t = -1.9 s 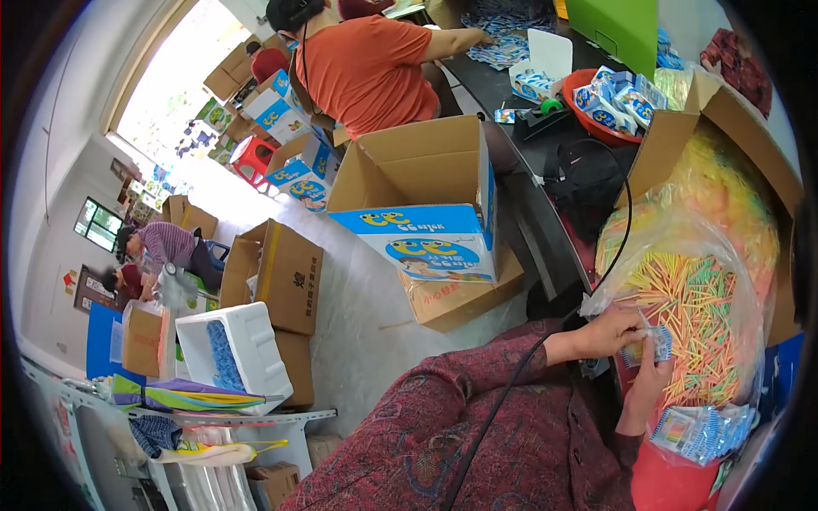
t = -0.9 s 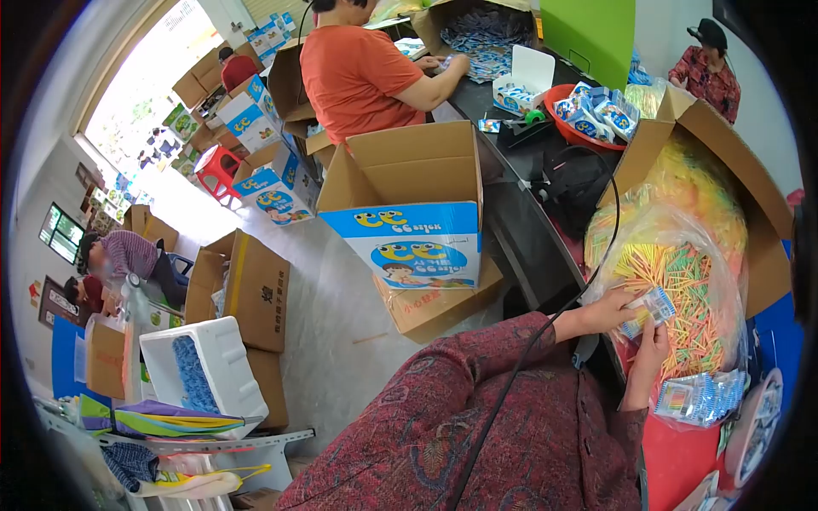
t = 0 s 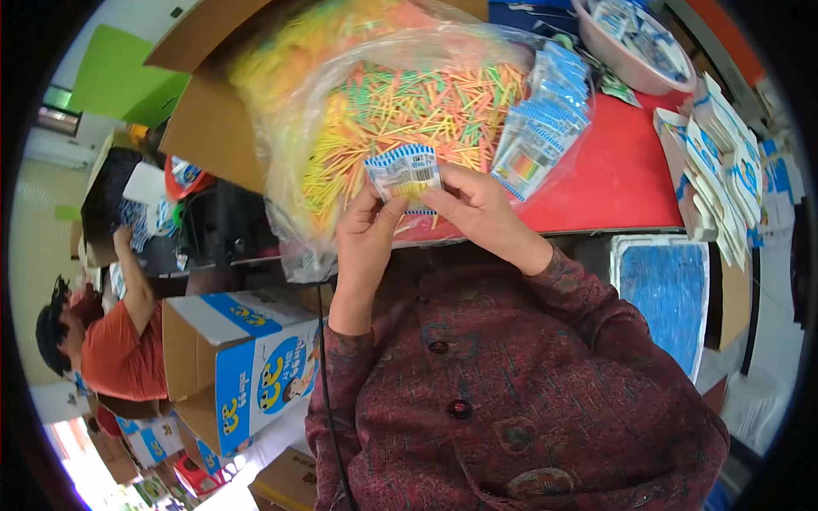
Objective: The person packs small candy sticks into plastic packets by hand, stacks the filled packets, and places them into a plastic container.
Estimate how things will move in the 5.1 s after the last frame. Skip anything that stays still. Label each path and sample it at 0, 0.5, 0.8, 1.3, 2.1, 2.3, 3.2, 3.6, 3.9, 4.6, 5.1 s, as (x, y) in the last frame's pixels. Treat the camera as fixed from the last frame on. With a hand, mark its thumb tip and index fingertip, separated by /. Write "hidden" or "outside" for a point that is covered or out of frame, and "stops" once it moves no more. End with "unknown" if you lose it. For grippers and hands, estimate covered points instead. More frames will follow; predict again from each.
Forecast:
small blue-and-white packet of candy sticks: (404, 174) (532, 163) (533, 158) (539, 166) (545, 167) (548, 171) hidden hidden hidden hidden hidden
stack of filled blue-and-white packets: (533, 144) (533, 144) (533, 144) (533, 144) (534, 158) (529, 167) (532, 164) (498, 160) (488, 146) (592, 274) (672, 412)
left hand: (407, 197)/(406, 192) (513, 181)/(506, 170) (514, 166)/(503, 116) (519, 170)/(513, 104) (528, 171)/(522, 117) (527, 175)/(524, 125) (538, 180)/(524, 127) (532, 190)/(533, 159) (538, 197)/(543, 167) (613, 283)/(642, 228) (608, 249)/(629, 230)
right hand: (430, 195)/(422, 185) (583, 161)/(574, 151) (587, 129)/(587, 116) (571, 115)/(573, 107) (564, 120)/(550, 104) (565, 159)/(565, 135) (536, 162)/(573, 116) (539, 178)/(565, 126) (572, 200)/(597, 143) (643, 295)/(650, 275) (679, 404)/(679, 415)

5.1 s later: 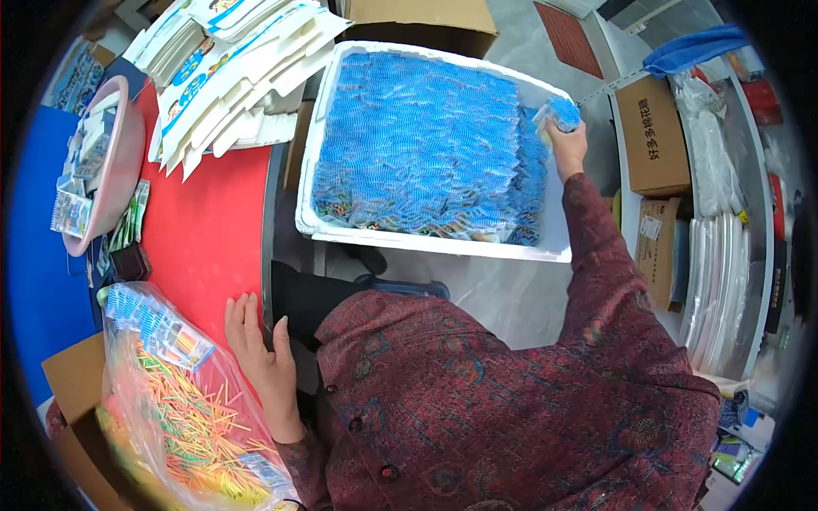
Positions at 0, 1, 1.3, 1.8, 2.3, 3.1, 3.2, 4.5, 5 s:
stack of filled blue-and-white packets: (559, 116) (523, 98) hidden hidden hidden hidden hidden hidden hidden
stack of filled blue-and-white packets: (176, 341) (176, 341) (176, 341) (176, 341) (169, 328) (164, 344) (166, 350) (488, 164) (530, 125)
left hand: (279, 322)/(254, 296) (275, 317)/(259, 295) (259, 326)/(242, 306) (186, 350)/(142, 356) (179, 339)/(133, 342) (182, 356)/(130, 356) (183, 364)/(138, 355) (249, 333)/(205, 301) (261, 322)/(244, 293)
right hand: (549, 119)/(565, 116) (517, 106)/(524, 102) (526, 110)/(534, 105) (170, 300)/(156, 291) (134, 313)/(120, 308) (149, 353)/(141, 350) (151, 362)/(142, 354) (484, 177)/(479, 167) (519, 134)/(521, 126)

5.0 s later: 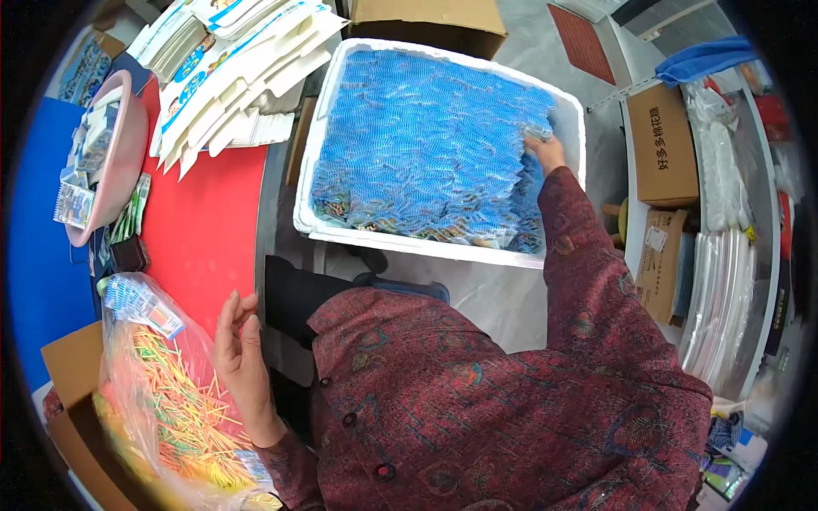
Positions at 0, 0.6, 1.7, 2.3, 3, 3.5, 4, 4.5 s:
stack of filled blue-and-white packets: (141, 304) (141, 304) (141, 304) (144, 301) (150, 305) (150, 315) (162, 332) (155, 344)
left hand: (252, 321)/(236, 292) (259, 316)/(247, 290) (221, 347)/(203, 323) (130, 330)/(120, 321) (134, 330)/(122, 311) (159, 339)/(124, 328) (182, 352)/(138, 348) (177, 358)/(164, 345)
right hand: (525, 138)/(527, 130) (524, 135)/(534, 127) (549, 99)/(546, 101) (148, 334)/(151, 330) (158, 317)/(140, 282) (156, 340)/(135, 304) (171, 369)/(139, 335) (170, 374)/(143, 345)

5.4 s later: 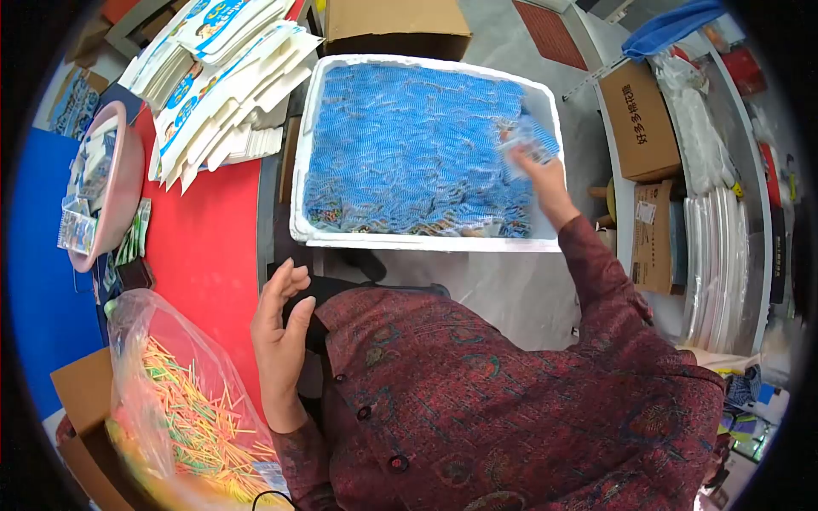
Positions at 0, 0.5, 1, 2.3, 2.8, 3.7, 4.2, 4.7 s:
stack of filled blue-and-white packets: (528, 144) (533, 105) (525, 104) (526, 114) hidden hidden hidden hidden
right hand: (517, 154)/(518, 146) (524, 108)/(540, 110) (515, 111)/(523, 103) (528, 128)/(544, 120) (525, 111)/(525, 109) (171, 269)/(154, 257) (204, 283)/(187, 279) (206, 286)/(193, 289)

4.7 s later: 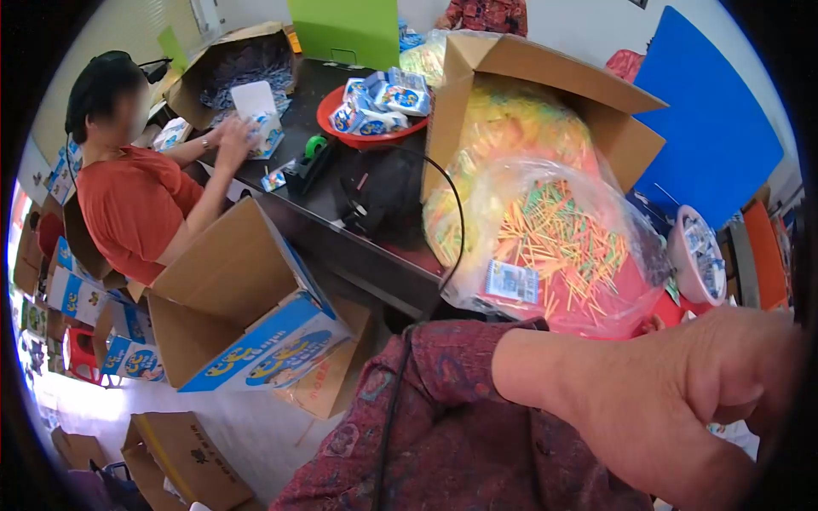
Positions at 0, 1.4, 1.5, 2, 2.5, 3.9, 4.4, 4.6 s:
left hand: (468, 404)/(439, 439) (281, 129)/(297, 116) (280, 134)/(292, 111) (559, 209)/(583, 195) (546, 289)/(563, 303) (684, 330)/(706, 325) (671, 337)/(695, 333) (665, 330)/(692, 325)

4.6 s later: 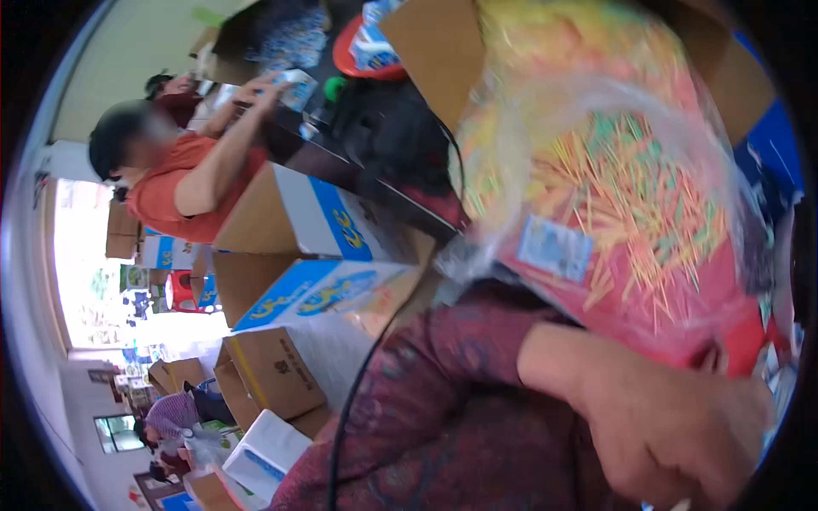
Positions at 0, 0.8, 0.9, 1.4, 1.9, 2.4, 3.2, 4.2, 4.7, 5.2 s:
empty blue-and-white plastic packet: (555, 248) (570, 252) (572, 252) (576, 247) (585, 232) (599, 255) (595, 250) (597, 250) (596, 249) (595, 229)
small bunch of colorful candy sticks: hidden hidden hidden hidden hidden hidden hidden hidden (676, 203) (706, 188)
left hand: (651, 469)/(686, 490) (566, 255)/(572, 243) (567, 254)/(572, 242) (571, 241)/(574, 232) (592, 231)/(596, 218) (604, 244)/(601, 241) (594, 240)/(592, 238) (592, 239)/(590, 236) (591, 240)/(589, 237) (593, 224)/(592, 220)
right hand: (714, 351)/(716, 339) (613, 238)/(608, 224) (613, 233)/(609, 221) (639, 219)/(642, 204) (604, 246)/(609, 241) (618, 253)/(619, 255) (697, 230)/(698, 220) (665, 207)/(677, 205) (671, 215)/(680, 209) (698, 200)/(699, 201)

